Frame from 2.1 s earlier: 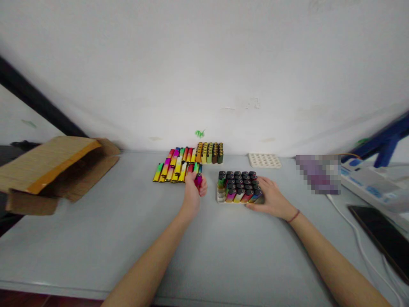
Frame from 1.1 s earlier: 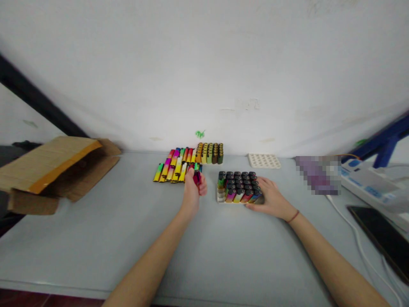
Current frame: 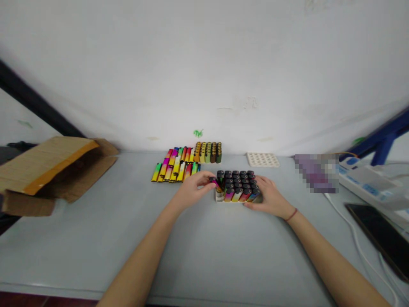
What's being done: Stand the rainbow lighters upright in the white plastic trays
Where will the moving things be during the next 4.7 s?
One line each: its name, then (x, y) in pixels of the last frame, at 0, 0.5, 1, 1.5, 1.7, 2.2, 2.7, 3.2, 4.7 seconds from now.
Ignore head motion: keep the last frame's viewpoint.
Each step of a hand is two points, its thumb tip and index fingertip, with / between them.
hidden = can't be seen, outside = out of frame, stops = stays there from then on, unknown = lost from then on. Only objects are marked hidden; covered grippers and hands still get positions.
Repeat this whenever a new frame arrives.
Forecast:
silver-gold rainbow lighter: hidden hidden hidden hidden hidden (172, 164) (172, 156) (192, 174) (199, 182)
left hand: (216, 185)/(216, 180) (219, 189)/(219, 184) (211, 179)/(215, 173) (178, 167)/(170, 169) (176, 167)/(172, 169) (177, 167)/(173, 162) (173, 161)/(174, 158) (198, 172)/(195, 170) (199, 173)/(201, 187)

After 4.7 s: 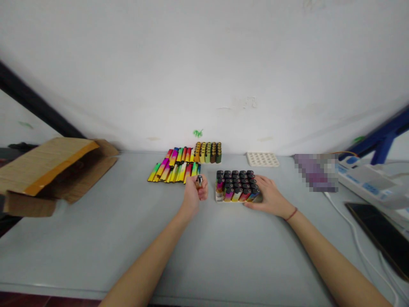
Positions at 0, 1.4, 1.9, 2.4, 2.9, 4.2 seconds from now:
silver-gold rainbow lighter: (199, 182) (216, 188) (218, 189) stops
purple-gold rainbow lighter: (164, 165) (164, 165) (164, 165) (164, 165) (165, 166) (185, 168)
left hand: (199, 173)/(201, 187) (216, 186)/(218, 183) (219, 191)/(217, 184) (218, 190)/(220, 190) (171, 162)/(174, 162) (183, 161)/(184, 164)

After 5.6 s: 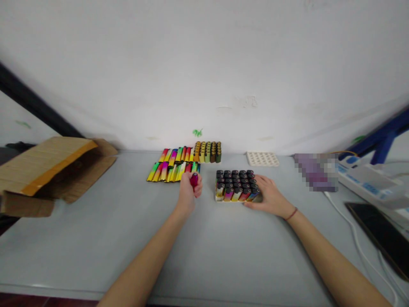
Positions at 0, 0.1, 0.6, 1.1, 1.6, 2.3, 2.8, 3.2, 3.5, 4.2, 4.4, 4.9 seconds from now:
purple-gold rainbow lighter: (194, 180) (194, 180) (191, 179) (203, 182) (218, 192) (221, 194) (220, 193) (225, 181) (228, 174) (227, 162) (225, 160) (224, 155)
white tray of black-capped rainbow lighters: (238, 188) (238, 188) (238, 188) (238, 188) (238, 188) (238, 188) (237, 188) (241, 178) (243, 169) (239, 159) (237, 156) (236, 152)
left hand: (193, 170)/(196, 182) (192, 170)/(196, 182) (189, 170)/(194, 181) (207, 168)/(207, 171) (217, 194)/(219, 189) (220, 197)/(215, 193) (220, 202)/(213, 201) (221, 190)/(223, 188) (223, 190)/(226, 180) (230, 183)/(230, 173) (239, 184)/(235, 173) (243, 181)/(235, 167)
right hand: (244, 203)/(244, 180) (244, 203)/(244, 179) (244, 203)/(244, 179) (244, 203)/(244, 180) (244, 203)/(244, 179) (244, 203)/(243, 180) (244, 203)/(244, 181) (246, 193)/(249, 177) (250, 182)/(253, 181) (246, 170)/(253, 164) (245, 167)/(251, 162) (243, 163)/(248, 160)

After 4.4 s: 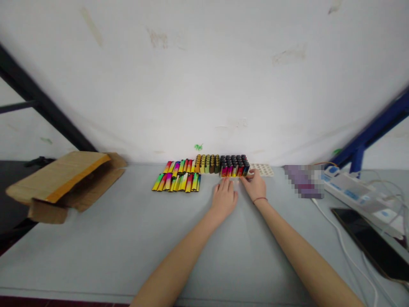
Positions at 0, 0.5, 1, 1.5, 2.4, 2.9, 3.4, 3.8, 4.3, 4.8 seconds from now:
white plastic slotted tray: (260, 170) (260, 170) (259, 168) (250, 193) (228, 200) stops
purple-gold rainbow lighter: (168, 182) (168, 182) (168, 182) (168, 182) (168, 182) (168, 179) (172, 174) (195, 188) (200, 190) (199, 194)
right hand: (242, 177)/(248, 172) (240, 173)/(245, 170) (254, 181)/(257, 172) (249, 215)/(245, 201) (236, 213)/(233, 192) stops

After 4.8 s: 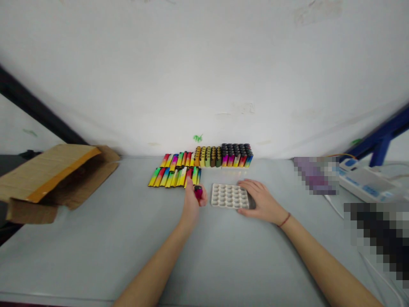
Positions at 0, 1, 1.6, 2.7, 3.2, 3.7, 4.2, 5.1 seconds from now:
purple-gold rainbow lighter: (198, 193) (199, 193) (202, 192) (243, 180) (246, 180) stops
green-gold rainbow lighter: (155, 177) (155, 177) (155, 177) (155, 177) (155, 177) (157, 172) (171, 176) (206, 185)
left hand: (191, 174)/(202, 198) (196, 177)/(201, 195) (198, 174)/(205, 186) (240, 180)/(242, 176) (240, 181)/(239, 171) (156, 173)/(152, 176) unknown

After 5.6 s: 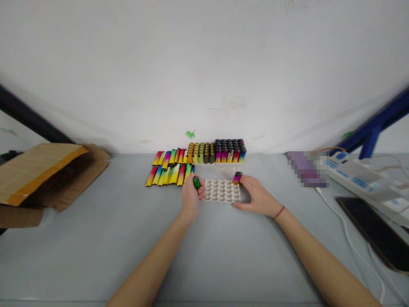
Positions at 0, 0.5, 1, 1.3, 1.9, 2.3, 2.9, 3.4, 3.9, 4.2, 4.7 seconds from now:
green-gold rainbow lighter: (196, 182) (197, 182) (221, 182) (235, 180) stops
red-gold rainbow lighter: (151, 177) (151, 177) (151, 177) (151, 177) (151, 177) (151, 177) (152, 176) (147, 169) (189, 170) (200, 177) (200, 182)
left hand: (195, 171)/(200, 184) (194, 172)/(198, 183) (222, 176)/(220, 176) (234, 180)/(235, 175) (235, 185)/(237, 179) (228, 184)/(234, 177) (149, 171)/(148, 174) (146, 170)/(144, 166) (186, 161)/(190, 161) (196, 167)/(205, 173) (197, 169)/(203, 189)

